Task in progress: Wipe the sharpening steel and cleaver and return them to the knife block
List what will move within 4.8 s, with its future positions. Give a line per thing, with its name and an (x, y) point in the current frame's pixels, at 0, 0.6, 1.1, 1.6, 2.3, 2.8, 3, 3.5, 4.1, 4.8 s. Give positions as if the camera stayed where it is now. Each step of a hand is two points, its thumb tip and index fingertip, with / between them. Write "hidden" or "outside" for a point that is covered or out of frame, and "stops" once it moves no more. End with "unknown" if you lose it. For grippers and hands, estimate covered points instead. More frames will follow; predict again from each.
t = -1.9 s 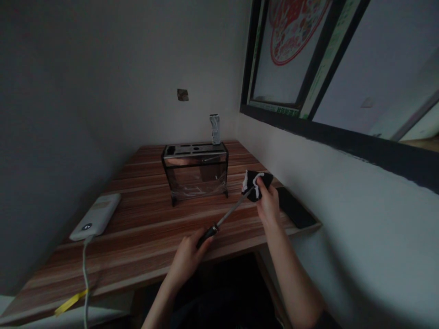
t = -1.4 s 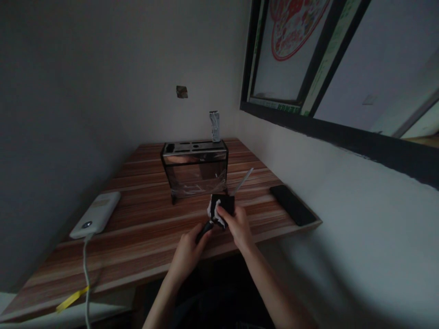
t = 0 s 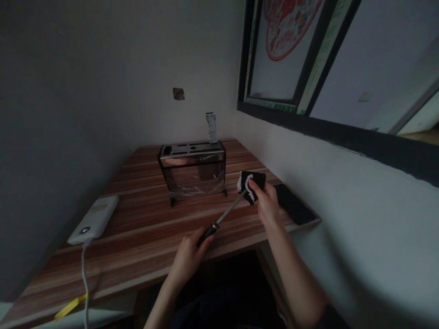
black and white cloth: (251, 185) (260, 180) (241, 193) (217, 213) (223, 212) (246, 188) (257, 181) (250, 187) (216, 214) (227, 209)
right hand: (250, 181)/(249, 180) (263, 174)/(261, 175) (241, 189)/(238, 193) (210, 218)/(212, 214) (217, 211)/(218, 209) (243, 184)/(242, 185) (256, 175)/(253, 176) (251, 182)/(247, 185) (209, 216)/(210, 215) (222, 210)/(222, 209)

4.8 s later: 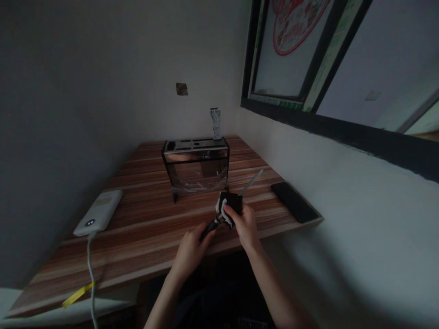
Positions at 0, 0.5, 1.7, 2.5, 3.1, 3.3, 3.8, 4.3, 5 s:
black and white cloth: (230, 206) (255, 188) (225, 209) (225, 213) (246, 194) (256, 187) (268, 181) (250, 191) (223, 212)
right hand: (225, 206)/(225, 205) (252, 185)/(251, 185) (222, 208)/(222, 208) (217, 214)/(218, 210) (241, 192)/(240, 192) (253, 183)/(252, 183) (270, 174)/(265, 175) (255, 185)/(251, 185) (216, 214)/(218, 210)

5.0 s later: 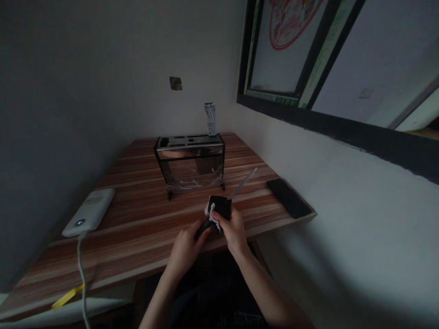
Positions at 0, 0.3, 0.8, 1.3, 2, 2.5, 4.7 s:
black-handled sharpening steel: (222, 208) (223, 207) (223, 209) (227, 208) (219, 211) (221, 209) (231, 215)
black and white cloth: (219, 209) (222, 208) (238, 195) (260, 177) (229, 199) (219, 210) (275, 183)
right hand: (211, 212)/(213, 207) (214, 210)/(217, 206) (231, 194)/(233, 192) (259, 172)/(259, 171) (225, 198)/(225, 199) (212, 211)/(214, 207) (277, 177)/(273, 176)

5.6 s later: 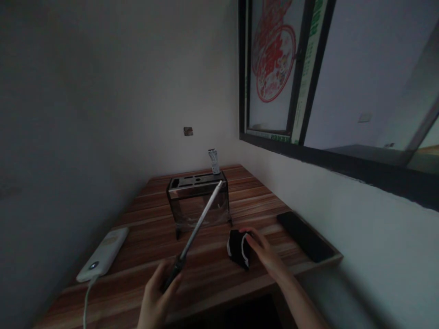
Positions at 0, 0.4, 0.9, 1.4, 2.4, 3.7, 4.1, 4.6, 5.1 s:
black-handled sharpening steel: (194, 232) (154, 179) (162, 131) (166, 126) (183, 140) (196, 169) (197, 180) stops
left hand: (181, 273)/(178, 268) (130, 215)/(132, 211) (125, 132)/(125, 129) (155, 94)/(141, 96) (173, 121)/(168, 113) (191, 155)/(189, 153) (192, 168)/(190, 166) (194, 174)/(193, 172) (194, 175)/(194, 173)
right hand: (247, 235)/(242, 233) (251, 226)/(241, 232) (248, 220)/(245, 219) (230, 207)/(232, 192) (226, 207)/(226, 195) (225, 209)/(226, 196) stops

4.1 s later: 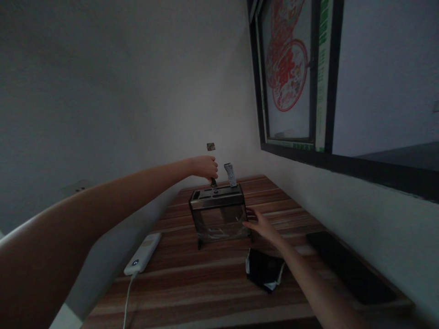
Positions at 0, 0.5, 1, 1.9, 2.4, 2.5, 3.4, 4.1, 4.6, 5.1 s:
cleaver with wrapped handle: (232, 181) (232, 181) (232, 181) (232, 181) (232, 181) (232, 181) (232, 181) (231, 195) (230, 193) (230, 164)
left hand: (210, 181)/(209, 179) (213, 186)/(212, 185) (213, 187)/(212, 186) (219, 186)/(222, 185) (234, 205)/(236, 210) (235, 231)/(235, 240) (234, 243)/(236, 253) (236, 245)/(238, 256) stops
right hand: (244, 223)/(245, 209) (244, 224)/(245, 210) (243, 224)/(245, 209) (244, 222)/(245, 209) (256, 209)/(254, 206) (258, 208)/(256, 207) (229, 183)/(226, 183) (231, 183)/(234, 185) (230, 180)/(234, 181) (231, 150)/(236, 152)

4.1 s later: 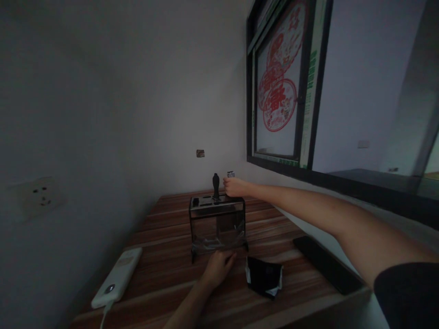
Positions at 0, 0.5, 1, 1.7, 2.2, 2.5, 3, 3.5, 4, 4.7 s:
black and white cloth: (264, 277) (264, 277) (264, 277) (264, 277) (264, 277) (269, 273) (258, 268) (240, 284) (211, 260) (243, 300)
cleaver with wrapped handle: (228, 201) (228, 199) (231, 170) (254, 143) (303, 222) (306, 248) (295, 256) (281, 264) (251, 272) (235, 266)
left hand: (235, 253)/(236, 264) (235, 254)/(236, 264) (235, 254)/(237, 264) (235, 255)/(235, 265) (241, 257)/(242, 266) (275, 297)/(276, 279) (263, 288)/(272, 281) (234, 303)/(245, 280) (213, 272)/(214, 250) outside/(267, 304)
right hand: (228, 190)/(231, 191) (228, 187)/(231, 187) (234, 158)/(237, 160) (262, 151)/(274, 153) (302, 255)/(302, 267) (312, 283)/(313, 301) (303, 294)/(303, 309) (292, 304)/(292, 316) (261, 302)/(269, 328) (259, 325)/(259, 328)

